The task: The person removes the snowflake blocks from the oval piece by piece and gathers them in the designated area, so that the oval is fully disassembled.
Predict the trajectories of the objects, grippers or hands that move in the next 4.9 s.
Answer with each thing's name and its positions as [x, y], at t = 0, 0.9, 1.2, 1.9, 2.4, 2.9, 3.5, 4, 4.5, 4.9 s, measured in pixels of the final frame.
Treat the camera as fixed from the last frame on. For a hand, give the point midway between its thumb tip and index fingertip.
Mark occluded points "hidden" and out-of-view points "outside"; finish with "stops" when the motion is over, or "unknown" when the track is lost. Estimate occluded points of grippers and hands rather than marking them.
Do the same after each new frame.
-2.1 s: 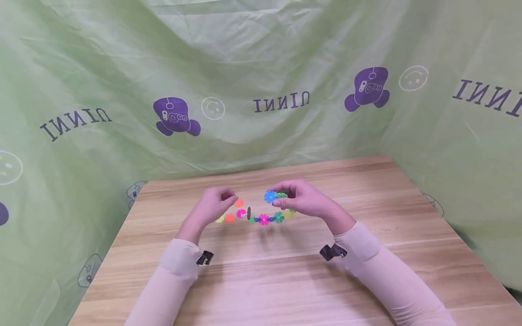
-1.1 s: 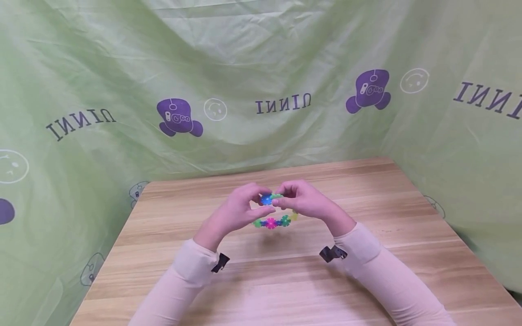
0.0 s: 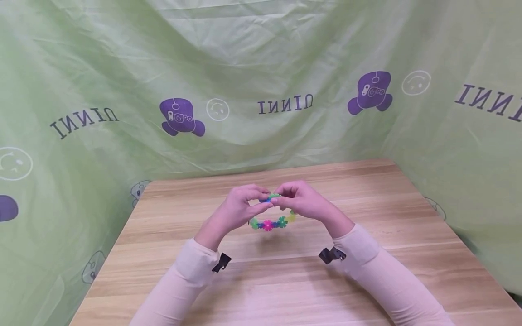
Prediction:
blue snowflake block: [266, 200] [267, 199] [266, 200] [234, 191] [218, 198] [214, 206] stops
left hand: [272, 206] [271, 204] [270, 203] [241, 193] [222, 199] [217, 207] [217, 207] [233, 193] [259, 197] [270, 203]

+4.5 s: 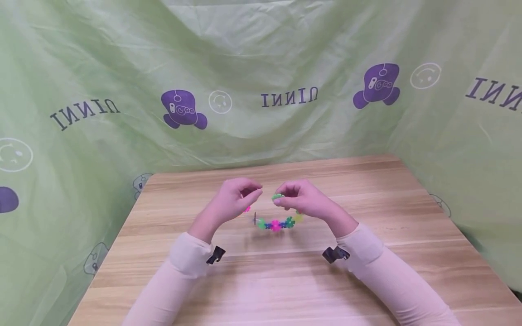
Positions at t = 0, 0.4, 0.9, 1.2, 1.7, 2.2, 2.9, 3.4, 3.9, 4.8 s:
chain of multicolored snowflake blocks: [290, 222] [289, 222] [287, 218] [286, 217] [292, 217] [293, 216] [293, 218] [293, 217] [293, 219] [293, 210]
green snowflake block: [277, 197] [277, 197] [275, 195] [271, 192] [268, 191] [268, 195] [267, 195] [260, 193] [251, 192] [245, 216]
left hand: [262, 193] [273, 199] [274, 202] [269, 198] [270, 195] [271, 201] [269, 201] [264, 198] [254, 194] [246, 210]

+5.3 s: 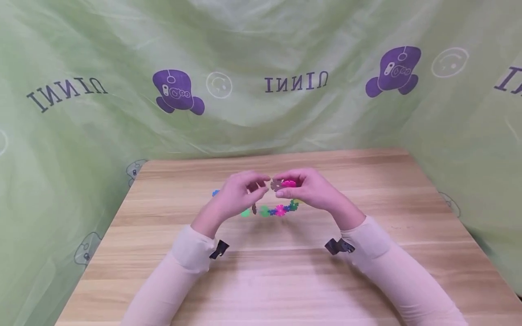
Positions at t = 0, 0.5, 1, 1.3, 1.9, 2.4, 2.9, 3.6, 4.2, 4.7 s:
chain of multicolored snowflake blocks: [293, 206] [295, 218] [295, 220] [294, 223] [292, 224] [291, 226] [289, 224] [287, 222] [298, 222] [296, 224]
brown snowflake block: [276, 185] [276, 188] [271, 184] [270, 188] [269, 189] hidden hidden hidden [250, 188] [227, 207]
pink snowflake block: [289, 184] [289, 186] [283, 185] [280, 187] [280, 189] [279, 189] [278, 188] [278, 186] [284, 183] [279, 187]
left hand: [269, 187] [279, 194] [274, 191] [277, 193] [276, 194] [276, 195] [274, 193] [273, 190] [257, 189] [233, 211]

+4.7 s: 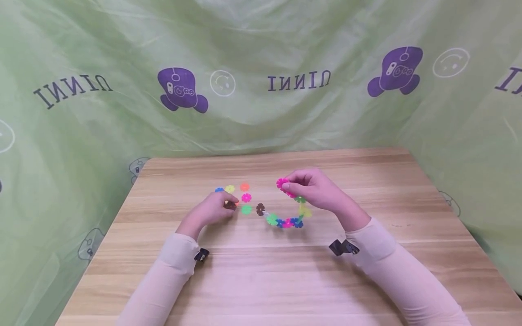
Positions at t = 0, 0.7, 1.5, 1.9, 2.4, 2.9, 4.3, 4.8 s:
chain of multicolored snowflake blocks: [299, 221] [301, 222] [299, 223] [298, 223] [299, 215] [298, 210] [305, 213] [309, 212]
pink snowflake block: [282, 184] [283, 187] [281, 190] [280, 191] [278, 188] [274, 185] [274, 193] [268, 190]
pink snowflake block: [291, 194] [293, 197] [291, 200] [288, 203] [287, 199] [283, 188] [283, 194] [285, 192]
left hand: [236, 209] [236, 213] [270, 195] [280, 197] [279, 195] [275, 189] [280, 199] [275, 193]

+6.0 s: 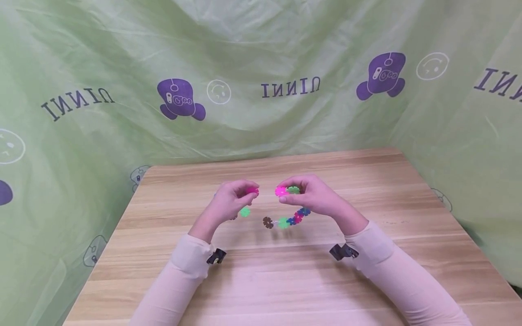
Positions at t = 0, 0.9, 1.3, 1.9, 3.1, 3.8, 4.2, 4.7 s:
pink snowflake block: [252, 192] [250, 202] [249, 204] [250, 213] [251, 221] stops
left hand: [258, 194] [255, 206] [254, 208] [254, 216] [254, 205] [275, 200] [280, 203] [272, 199]

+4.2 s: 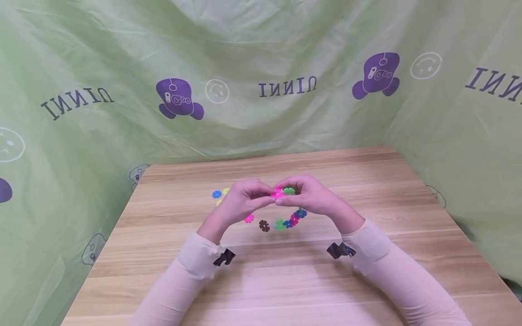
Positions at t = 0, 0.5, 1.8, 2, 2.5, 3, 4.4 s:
chain of multicolored snowflake blocks: [301, 213] [299, 208] [296, 209] [296, 209] [293, 207] [293, 205] [296, 208]
pink snowflake block: [277, 194] [271, 190] [267, 193] stops

